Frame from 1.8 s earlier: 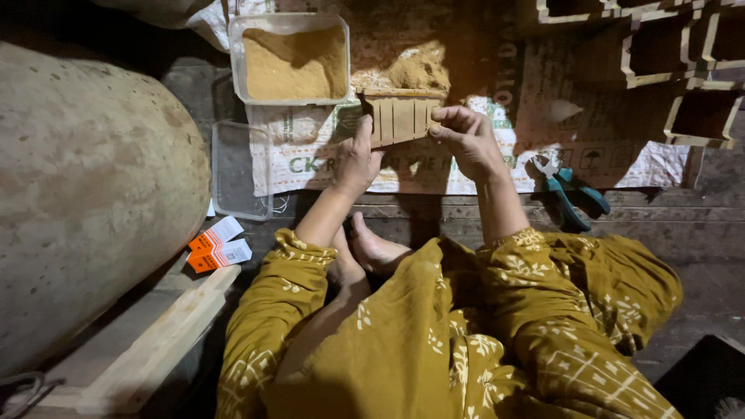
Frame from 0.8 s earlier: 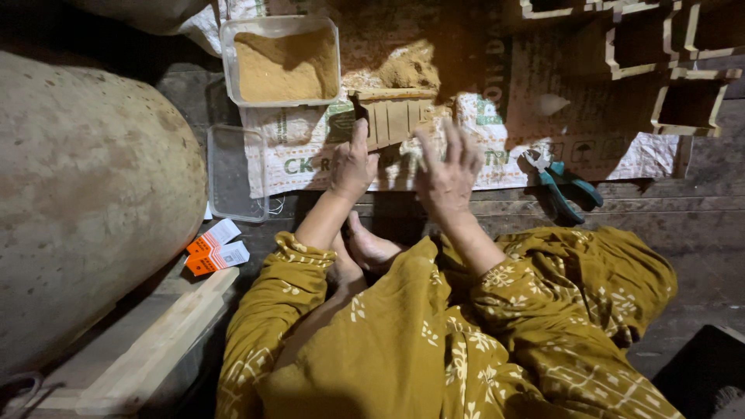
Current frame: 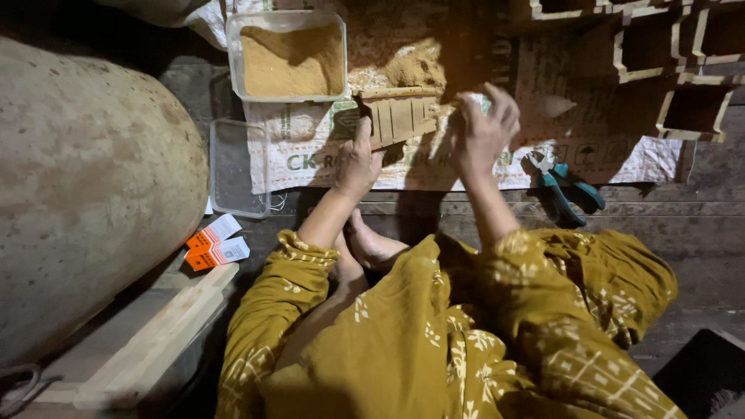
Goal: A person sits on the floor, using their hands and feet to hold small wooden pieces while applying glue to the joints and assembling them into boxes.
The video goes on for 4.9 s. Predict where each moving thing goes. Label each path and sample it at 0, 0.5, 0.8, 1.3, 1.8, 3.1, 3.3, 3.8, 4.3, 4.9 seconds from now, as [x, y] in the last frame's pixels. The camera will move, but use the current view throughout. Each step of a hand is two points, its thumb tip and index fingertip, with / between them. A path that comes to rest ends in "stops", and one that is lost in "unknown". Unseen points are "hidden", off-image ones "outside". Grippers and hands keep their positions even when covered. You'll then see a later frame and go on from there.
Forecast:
small slotted wooden box: [399, 116] [398, 118] [394, 115] [393, 113] [397, 113] [394, 115] [389, 116] [415, 112] stops
left hand: [375, 152]/[368, 117] [369, 152]/[363, 117] [377, 149]/[366, 117] [370, 153]/[365, 115] [376, 146]/[369, 111] [375, 148]/[364, 114] [370, 148]/[357, 118] [397, 144]/[383, 113] [397, 147]/[395, 116] [395, 141]/[397, 114]
right hand: [464, 110]/[459, 99] [450, 86]/[453, 86] [407, 118]/[412, 125] [377, 156]/[381, 132] [400, 148]/[404, 128] [401, 141]/[403, 138] [447, 84]/[452, 79] [463, 90]/[472, 89] [393, 151]/[397, 135] [388, 160]/[386, 137]

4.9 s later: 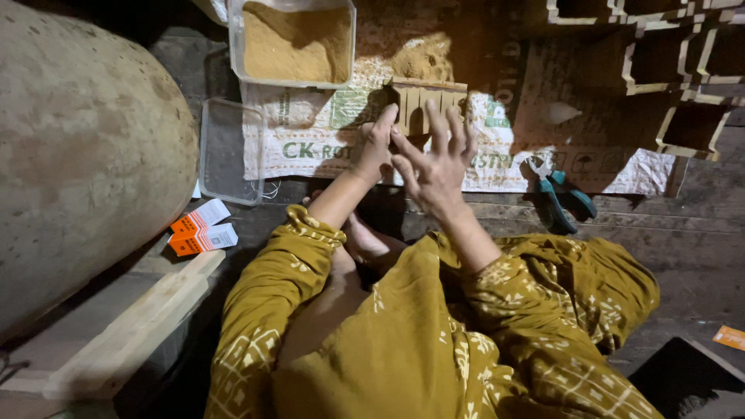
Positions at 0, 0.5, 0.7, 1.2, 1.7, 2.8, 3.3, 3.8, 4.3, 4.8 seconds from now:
right hand: [393, 155]/[392, 131] [399, 127]/[432, 75] [398, 118]/[434, 74] [471, 68]/[477, 72] [474, 85]/[473, 92] [416, 147]/[419, 139] [424, 147]/[430, 134] [431, 140]/[440, 126] [450, 143]/[460, 126] [417, 144]/[426, 130]

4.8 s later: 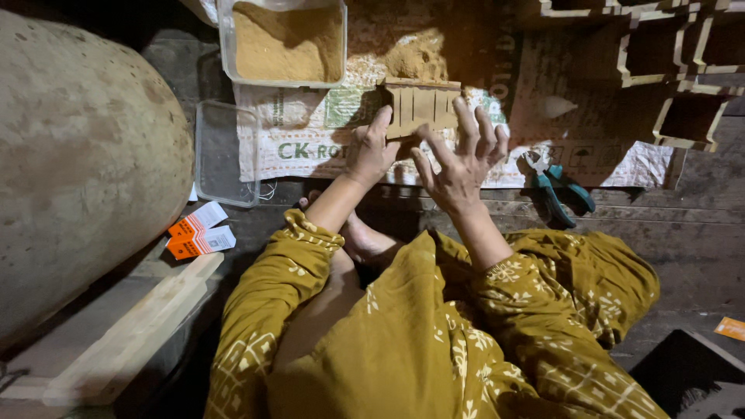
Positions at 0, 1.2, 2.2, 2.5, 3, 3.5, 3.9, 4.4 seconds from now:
small white glue bottle: [556, 107] [556, 107] [556, 107] [556, 107] [556, 107] [556, 107] [537, 118] [434, 163]
left hand: [393, 138]/[392, 110] [402, 142]/[396, 121] [394, 144]/[402, 111] [394, 143]/[402, 114] [406, 143]/[402, 124] [412, 142]/[401, 122] [408, 146]/[400, 123] [408, 150]/[402, 120]
right hand: [412, 142]/[420, 128] [484, 90]/[479, 79] [409, 128]/[423, 118] [402, 122]/[420, 113] [429, 113]/[444, 114] [539, 128]/[592, 109] [533, 123]/[532, 108] [436, 167]/[443, 157]

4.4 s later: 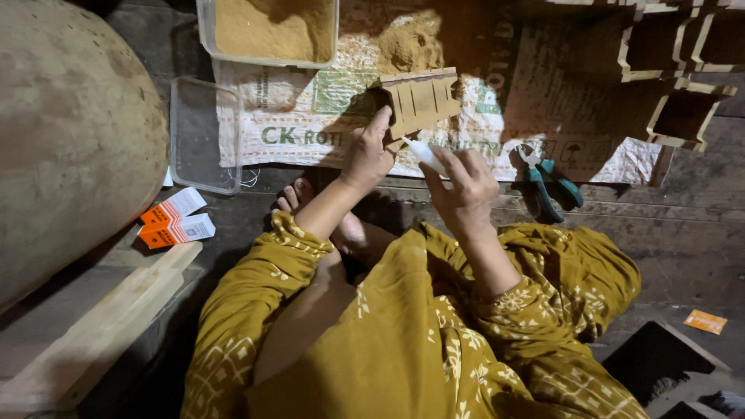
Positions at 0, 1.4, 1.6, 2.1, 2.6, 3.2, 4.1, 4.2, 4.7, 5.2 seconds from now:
small slotted wooden box: [420, 101] [420, 101] [420, 100] [418, 101] [418, 101] [417, 103] [416, 102] [415, 101] [386, 77] [383, 91]
small white glue bottle: [426, 157] [414, 160] [414, 160] [423, 155] [435, 148] [450, 143] [469, 134] [475, 132] [581, 119] [569, 120]
left hand: [398, 142]/[393, 111] [388, 144]/[395, 108] [387, 144]/[396, 107] [392, 140]/[395, 110] [391, 142]/[392, 115] [391, 143]/[390, 112] [393, 142]/[390, 115] [391, 140]/[388, 113] [395, 112]/[380, 86] [372, 133]/[383, 113]
right hand: [428, 162]/[435, 152] [417, 159]/[417, 154] [419, 162]/[418, 155] [431, 158]/[427, 151] [443, 155]/[441, 146] [459, 149]/[455, 140] [473, 140]/[473, 130] [479, 139]/[480, 130] [567, 129]/[585, 117] [556, 136]/[603, 120]

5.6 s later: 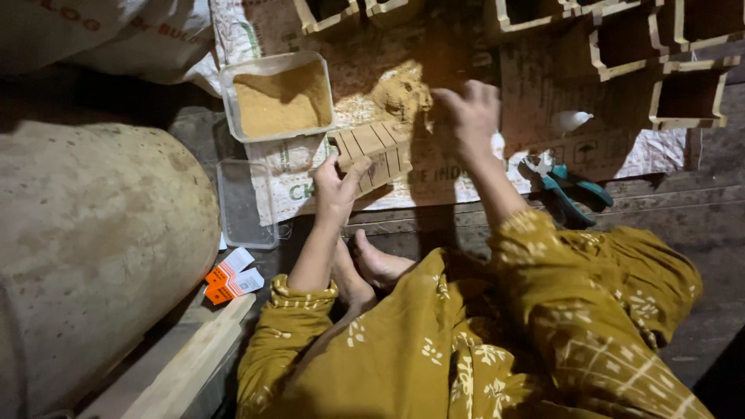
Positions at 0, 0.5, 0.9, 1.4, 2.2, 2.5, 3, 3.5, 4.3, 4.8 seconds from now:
small slotted wooden box: [371, 154] [371, 152] [399, 157] [395, 156] [396, 155] [395, 155] [396, 154] [394, 155] [412, 155] [409, 151]
left hand: [367, 159]/[333, 150] [363, 154]/[357, 147] [382, 163]/[376, 160] [401, 178]/[377, 153] [406, 177]/[374, 152] [402, 179]/[377, 154] [406, 175]/[378, 151] [405, 178]/[379, 154] [417, 174]/[395, 159] [415, 169]/[393, 154]
right hand: [437, 104]/[432, 90] [431, 111]/[432, 107] [443, 147]/[444, 140] [422, 143]/[427, 134] [411, 158]/[428, 136] [411, 146]/[425, 135] [414, 160]/[427, 138] [404, 166]/[422, 141] [450, 120]/[457, 117] [413, 168]/[415, 140]

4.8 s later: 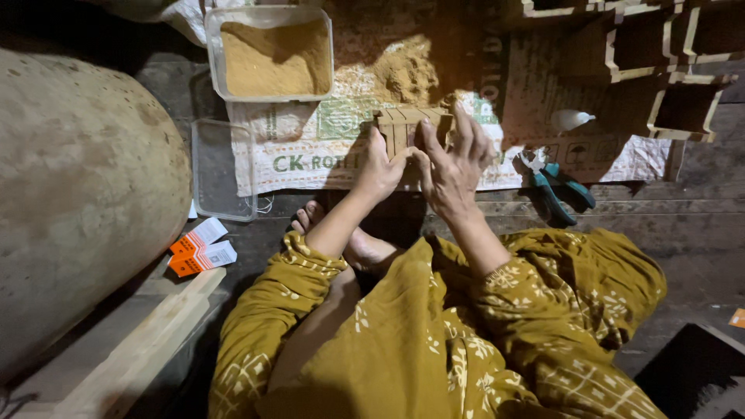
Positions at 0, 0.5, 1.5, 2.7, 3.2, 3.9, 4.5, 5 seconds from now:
left hand: [415, 151]/[393, 133] [402, 156]/[387, 137] [416, 156]/[370, 131] [397, 171]/[388, 154] [414, 159]/[387, 136] [412, 164]/[382, 128] [398, 170]/[386, 125] [396, 168]/[389, 139]
right hand: [417, 149]/[422, 120] [398, 152]/[404, 120] [448, 84]/[455, 79] [407, 134]/[415, 111] [434, 70]/[427, 60] [398, 105]/[401, 113] [376, 159]/[376, 123] [380, 155]/[386, 126]

